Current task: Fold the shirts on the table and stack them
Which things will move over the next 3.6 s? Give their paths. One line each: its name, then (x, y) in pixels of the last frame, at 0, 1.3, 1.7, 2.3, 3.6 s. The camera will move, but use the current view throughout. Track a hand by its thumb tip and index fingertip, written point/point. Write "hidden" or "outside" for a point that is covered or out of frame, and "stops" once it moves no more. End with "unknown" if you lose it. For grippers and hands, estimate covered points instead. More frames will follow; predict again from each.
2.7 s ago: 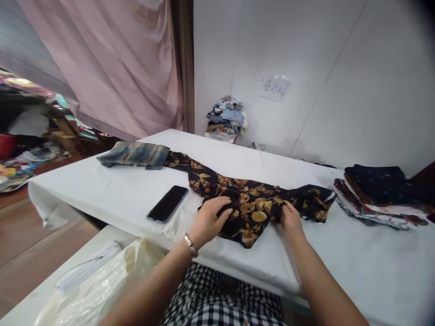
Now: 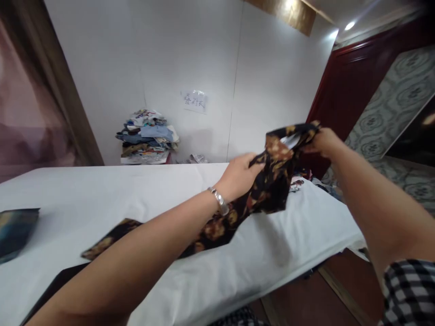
black shirt with yellow floral print: (262, 188) (181, 211) (186, 204) (195, 223) (200, 224)
left hand: (259, 163)/(257, 169) (145, 216)/(139, 218) unknown

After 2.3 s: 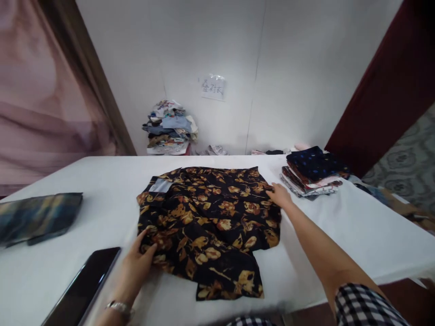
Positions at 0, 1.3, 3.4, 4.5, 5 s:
black shirt with yellow floral print: (211, 217) (215, 220) (216, 240) (153, 254) (100, 171)
right hand: (266, 192)/(267, 186) (228, 193)/(223, 189) (208, 187)/(212, 190) (153, 238)/(167, 222) (145, 179)/(161, 182)

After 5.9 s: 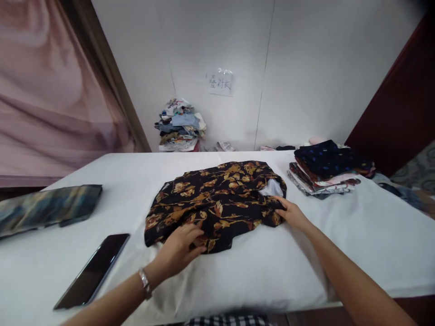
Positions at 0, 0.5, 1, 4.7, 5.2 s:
black shirt with yellow floral print: (216, 201) (218, 199) (225, 196) (205, 200) (206, 204)
left hand: (204, 243)/(206, 235) (178, 226)/(183, 227) (186, 176)/(187, 177) (154, 230)/(149, 221) (133, 223)/(137, 223)
right hand: (274, 209)/(272, 195) (279, 203)/(280, 196) (280, 202)/(281, 195) (273, 214)/(279, 196) (296, 204)/(291, 200)

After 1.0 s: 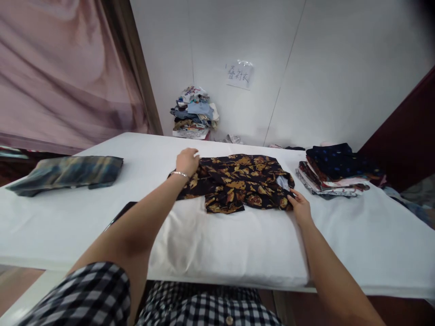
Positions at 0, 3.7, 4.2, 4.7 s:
black shirt with yellow floral print: (235, 182) (215, 183) (217, 186) (217, 193)
left hand: (201, 158)/(201, 159) (168, 202)/(163, 194) (152, 192)/(155, 194) (169, 206)/(164, 197)
right hand: (286, 194)/(288, 188) (278, 205)/(285, 189) (301, 198)/(296, 194) (278, 213)/(278, 201)

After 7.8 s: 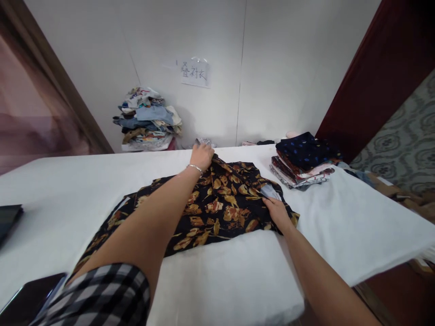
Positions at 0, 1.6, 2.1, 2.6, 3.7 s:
black shirt with yellow floral print: (207, 206) (205, 210) (197, 211) (186, 212) (193, 207)
left hand: (210, 154)/(213, 157) (135, 236)/(140, 238) (117, 264)/(132, 248) (134, 259)/(138, 236) unknown

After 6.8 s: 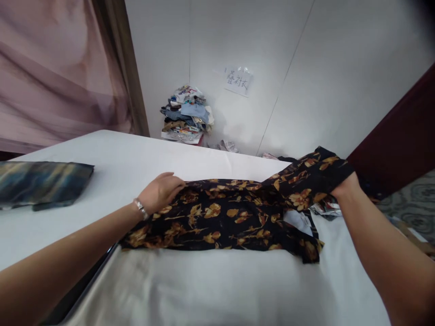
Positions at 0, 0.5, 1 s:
black shirt with yellow floral print: (228, 215) (234, 220) (229, 227)
left hand: (182, 187)/(184, 189) (171, 222)/(175, 228) (224, 215)/(224, 211)

